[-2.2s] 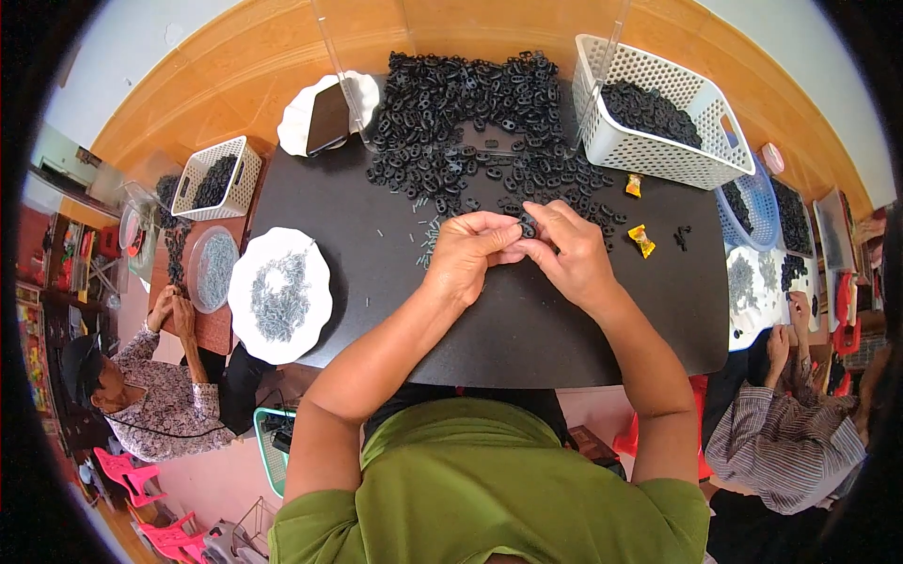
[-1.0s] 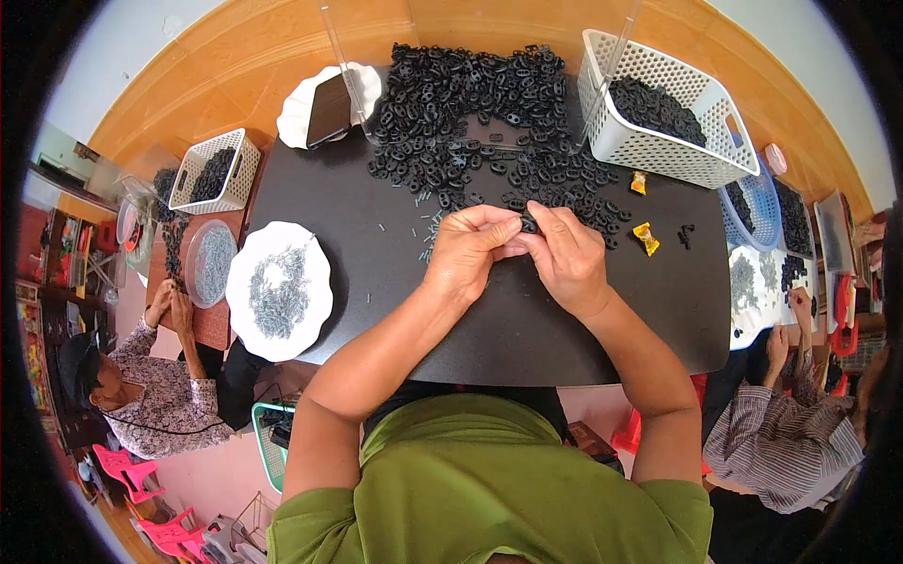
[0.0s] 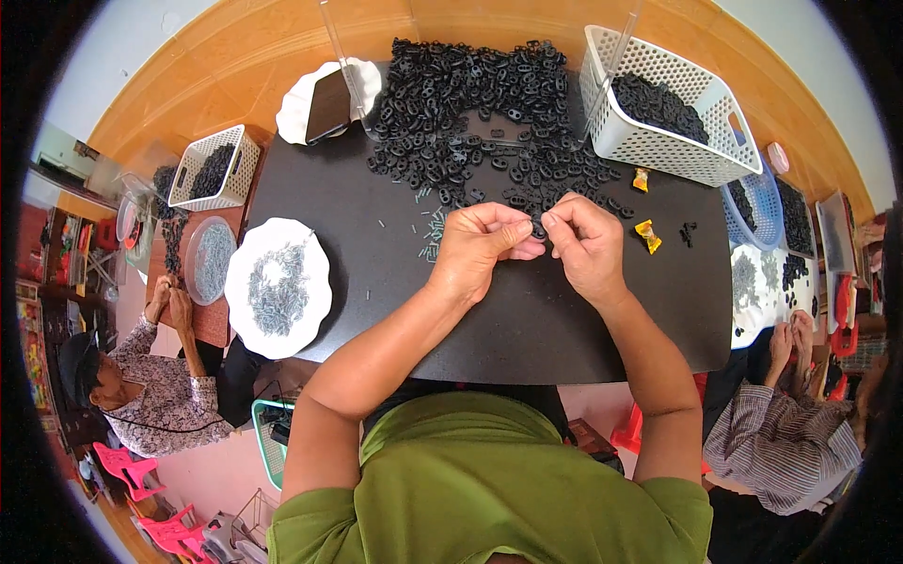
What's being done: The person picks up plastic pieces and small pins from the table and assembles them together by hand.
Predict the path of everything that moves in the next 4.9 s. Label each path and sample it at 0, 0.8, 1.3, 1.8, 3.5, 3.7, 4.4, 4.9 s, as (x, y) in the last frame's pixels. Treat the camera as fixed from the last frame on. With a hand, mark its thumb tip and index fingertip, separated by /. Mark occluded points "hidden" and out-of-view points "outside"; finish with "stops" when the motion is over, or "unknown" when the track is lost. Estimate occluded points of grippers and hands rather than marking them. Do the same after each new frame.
left hand: (526, 222)/(528, 221) (523, 223)/(525, 222) (520, 218)/(521, 216) (516, 224)/(516, 223) (446, 159)/(453, 162) (448, 159)/(454, 161) (436, 160)/(440, 163) (471, 201)/(464, 195)
right hand: (548, 218)/(552, 226) (545, 223)/(554, 229) (532, 238)/(539, 204) (528, 243)/(529, 218) (545, 232)/(548, 226) (503, 280)/(509, 276) (494, 263)/(503, 261) (485, 253)/(489, 248)

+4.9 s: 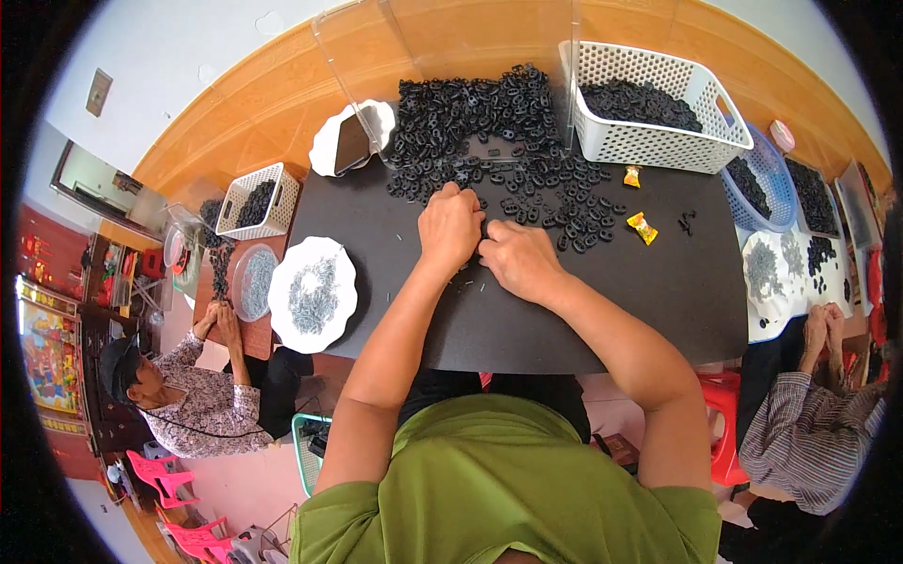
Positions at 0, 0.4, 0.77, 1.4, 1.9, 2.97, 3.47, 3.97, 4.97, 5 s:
small black plastic piece: hidden hidden (517, 213) (521, 215) (520, 207) (523, 218) (524, 215) (521, 217) (578, 167) (577, 166)
left hand: (478, 215)/(471, 210) (476, 204)/(470, 201) (501, 217)/(502, 211) (512, 225)/(511, 223) (511, 213)/(515, 210) (514, 216)/(518, 235) (516, 219)/(520, 235) (516, 222)/(518, 236) (521, 226)/(519, 211) (521, 226)/(519, 210)
right hand: (491, 258)/(494, 254) (500, 236)/(502, 235) (522, 219)/(522, 215) (522, 220)/(524, 202) (524, 212)/(524, 208) (531, 218)/(521, 209) (530, 215)/(522, 207) (527, 219)/(521, 210) (584, 169)/(580, 164) (583, 169)/(579, 164)

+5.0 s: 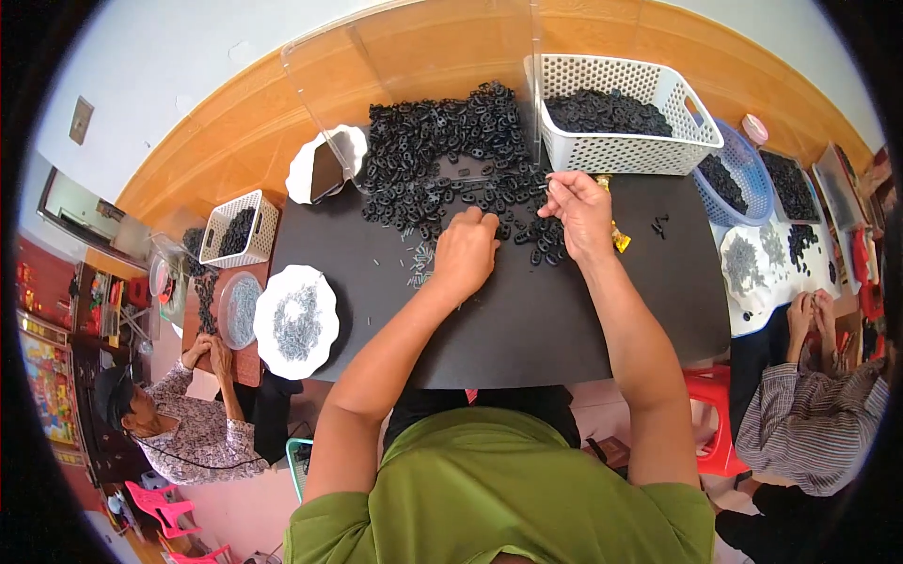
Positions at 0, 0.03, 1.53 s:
small black plastic piece: (547, 180) (546, 180) (512, 218)
right hand: (553, 183)/(549, 177) (552, 183)/(548, 178) (521, 216)/(515, 216)

